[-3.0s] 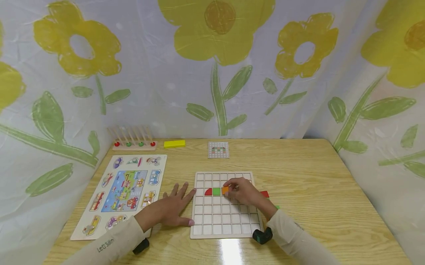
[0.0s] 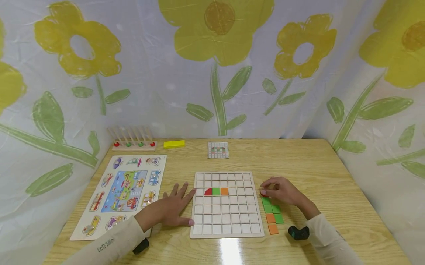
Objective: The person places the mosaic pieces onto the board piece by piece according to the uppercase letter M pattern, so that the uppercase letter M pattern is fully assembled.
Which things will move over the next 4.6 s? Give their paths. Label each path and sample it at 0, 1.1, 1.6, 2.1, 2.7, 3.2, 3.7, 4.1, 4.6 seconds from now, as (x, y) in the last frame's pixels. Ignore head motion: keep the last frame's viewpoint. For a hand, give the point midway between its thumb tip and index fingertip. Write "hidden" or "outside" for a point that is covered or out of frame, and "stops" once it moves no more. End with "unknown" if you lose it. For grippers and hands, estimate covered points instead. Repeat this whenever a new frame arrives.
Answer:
green square tile: (266, 201) (266, 200) (265, 201) (267, 200) (267, 199) (265, 195) (263, 192) (259, 190) (255, 189)
right hand: (255, 189) (257, 200) (256, 201) (258, 200) (258, 197) (257, 194) (253, 191) (251, 190) (247, 188)

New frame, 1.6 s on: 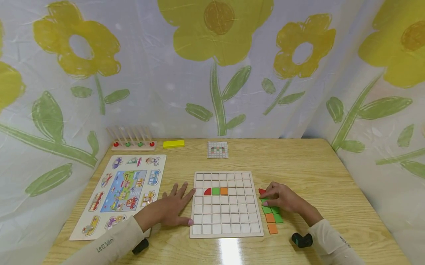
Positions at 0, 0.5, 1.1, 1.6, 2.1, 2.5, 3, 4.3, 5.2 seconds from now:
green square tile: (265, 200) (266, 200) (266, 198) (265, 195) (262, 191) (259, 190) (254, 189) (245, 188) (239, 188)
right hand: (255, 200) (257, 200) (257, 196) (256, 194) (252, 191) (250, 190) (246, 188) (238, 187) (232, 188)

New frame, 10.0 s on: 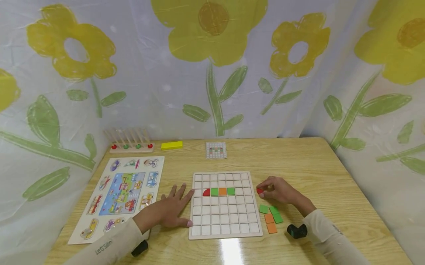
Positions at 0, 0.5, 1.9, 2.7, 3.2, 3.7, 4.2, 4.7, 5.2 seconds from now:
red quarter-circle tile: (260, 191) (261, 192) (257, 190) (254, 186) (253, 188) (247, 189) (244, 189) (242, 190) (240, 190)
right hand: (253, 190) (252, 191) (248, 188) (245, 187) (244, 189) (240, 188) (237, 189) stops

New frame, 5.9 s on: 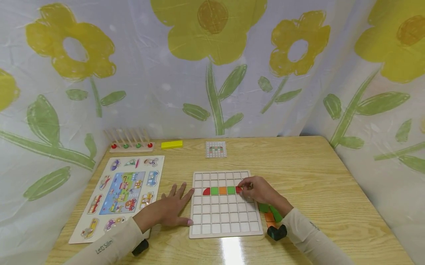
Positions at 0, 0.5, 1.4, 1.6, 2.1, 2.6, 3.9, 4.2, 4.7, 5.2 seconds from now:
green square tile: (264, 208) (264, 208) (264, 208) (264, 208) (263, 206) (264, 206) (263, 198) (259, 195) (249, 193) (238, 193)
right hand: (234, 190) (234, 189) (244, 193) (248, 197) (254, 204) (254, 205) (252, 199) (248, 197) (240, 193) (232, 192)

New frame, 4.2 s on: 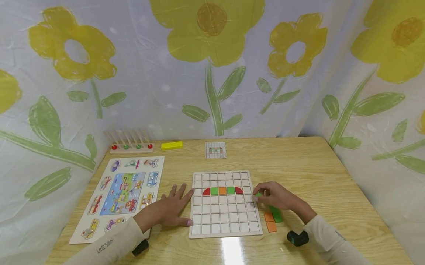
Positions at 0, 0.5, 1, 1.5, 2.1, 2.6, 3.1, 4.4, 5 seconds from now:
green square tile: (258, 195) (248, 193) (238, 193) (229, 194) (222, 195) (216, 195) (213, 195) (205, 200) (205, 200)
right hand: (247, 197) (240, 193) (231, 192) (223, 193) (216, 194) (211, 195) (207, 195) (200, 200) (203, 196)

